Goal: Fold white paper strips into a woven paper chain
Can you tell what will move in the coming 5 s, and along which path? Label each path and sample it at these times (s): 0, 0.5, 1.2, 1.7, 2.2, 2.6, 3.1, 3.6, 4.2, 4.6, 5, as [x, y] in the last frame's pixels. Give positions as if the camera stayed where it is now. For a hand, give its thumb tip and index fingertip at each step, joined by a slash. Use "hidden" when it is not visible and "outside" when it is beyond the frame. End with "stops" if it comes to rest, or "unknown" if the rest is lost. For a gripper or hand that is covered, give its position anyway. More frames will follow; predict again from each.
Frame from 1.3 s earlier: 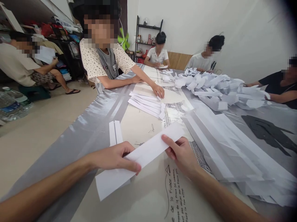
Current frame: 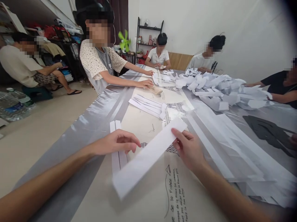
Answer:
white paper strip: [149, 155] [150, 174] [155, 157] [156, 154] [153, 161] [155, 166] [155, 167] [151, 163] [145, 152] [143, 151] [139, 146]
left hand: [138, 147]/[141, 149] [149, 157]/[143, 164] [135, 130]/[125, 140] [138, 134]/[134, 136] [138, 134]/[130, 141] [136, 132]/[129, 141] [144, 144]/[137, 147] [146, 148]/[140, 148] [141, 141]/[136, 144] [145, 146]/[136, 151] [143, 143]/[133, 151]
right hand: [173, 129]/[179, 144] [158, 141]/[163, 154] [154, 153]/[150, 144] [154, 157]/[150, 146] [154, 154]/[151, 151] [151, 154]/[153, 162] [150, 155]/[151, 160] [150, 154]/[152, 161] [149, 158]/[151, 165] [149, 154]/[150, 168] [149, 158]/[150, 165]

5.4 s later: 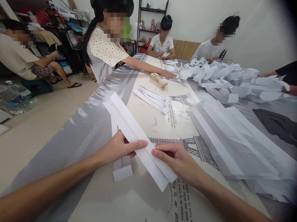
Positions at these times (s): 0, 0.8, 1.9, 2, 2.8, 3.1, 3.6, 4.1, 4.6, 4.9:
white paper strip: [138, 139] [130, 128] [123, 125] [122, 124] [126, 123] [126, 124] [126, 122] [131, 130] [134, 134] [139, 135]
left hand: [148, 142]/[138, 148] [145, 138]/[129, 146] [146, 136]/[139, 142] [146, 136]/[138, 142] [148, 143]/[142, 150] [150, 147]/[148, 151] [147, 141]/[142, 144] [145, 135]/[137, 142] [115, 104]/[118, 109] [122, 110]/[124, 113]
right hand: [151, 152]/[156, 165] [153, 148]/[155, 160] [155, 147]/[160, 152] [155, 147]/[159, 152] [150, 153]/[149, 155] [148, 155]/[147, 157] [151, 150]/[155, 161] [149, 154]/[153, 163] [157, 146]/[160, 157] [157, 143]/[157, 148]

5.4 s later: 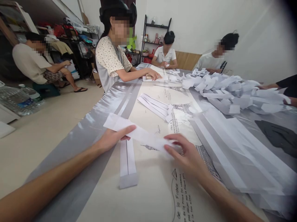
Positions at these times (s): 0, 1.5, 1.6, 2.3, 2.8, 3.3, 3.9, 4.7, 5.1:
white paper strip: [141, 136] [153, 152] [154, 152] [154, 150] [161, 152] [162, 159] [160, 163] [150, 148] [139, 139]
left hand: [134, 126]/[132, 131] [145, 148]/[148, 145] [145, 148]/[149, 144] [142, 142]/[151, 144] [141, 134]/[143, 133] [139, 129]/[138, 117] [151, 144]/[146, 158] [146, 140]/[140, 152] [145, 139]/[145, 145]
right hand: [167, 144]/[166, 140] [162, 163]/[158, 160] [163, 162]/[158, 159] [167, 151]/[159, 150] [165, 151]/[160, 150] [160, 156]/[160, 163] [156, 158]/[158, 166] [157, 164]/[156, 169] [157, 160]/[158, 171]

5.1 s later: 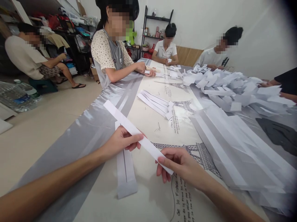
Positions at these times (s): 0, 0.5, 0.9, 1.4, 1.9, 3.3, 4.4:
white paper strip: [138, 136] [131, 131] [133, 131] [139, 132] [141, 136] [147, 128] [164, 131]
left hand: [144, 137]/[144, 142] [146, 141]/[147, 141] [146, 138]/[149, 142] [119, 109]/[114, 119] [121, 112]/[118, 120] [123, 112]/[124, 112] [124, 120]/[124, 118]
right hand: [157, 158]/[158, 169] [159, 154]/[160, 167] [160, 152]/[160, 164] [160, 151]/[162, 164] [157, 159]/[153, 144] [168, 140]/[163, 137] [192, 131]/[191, 125]

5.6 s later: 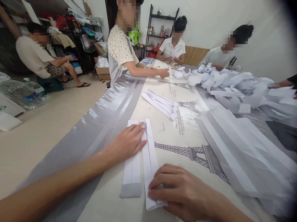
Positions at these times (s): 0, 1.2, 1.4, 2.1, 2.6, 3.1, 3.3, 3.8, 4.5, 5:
white paper strip: [150, 162] [147, 167] [147, 168] [148, 165] [145, 157] [145, 149] stops
left hand: [146, 141]/[147, 130] [146, 140]/[150, 128] [146, 141]/[148, 130] [144, 136]/[147, 128] [141, 132]/[143, 125] [141, 132]/[144, 125] [141, 132]/[144, 125] [141, 132]/[144, 125] [141, 132]/[144, 125] [141, 131]/[146, 123]
right hand: [161, 197]/[149, 203] [156, 176]/[149, 157] [156, 176]/[148, 157] [158, 173]/[148, 159] [151, 193]/[143, 186] [151, 182]/[141, 177] [149, 177]/[142, 174] [149, 176]/[142, 169] [159, 194]/[142, 183] [160, 183]/[143, 183]

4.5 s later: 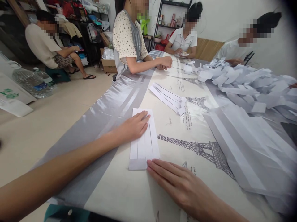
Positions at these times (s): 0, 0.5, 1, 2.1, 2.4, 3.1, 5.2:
white paper strip: [152, 140] [151, 138] [152, 133] [153, 133] [152, 134] [152, 134] [154, 132]
left hand: [148, 123]/[150, 117] [148, 123]/[153, 115] [157, 157]/[153, 151] [156, 157]/[151, 154] [156, 157]/[151, 155] [157, 166]/[151, 154] [161, 166]/[167, 161]
right hand: [165, 181]/[149, 170] [167, 171]/[149, 170] [167, 161]/[157, 159] [168, 165]/[161, 170] [167, 166]/[159, 165] [166, 165]/[157, 166] unknown

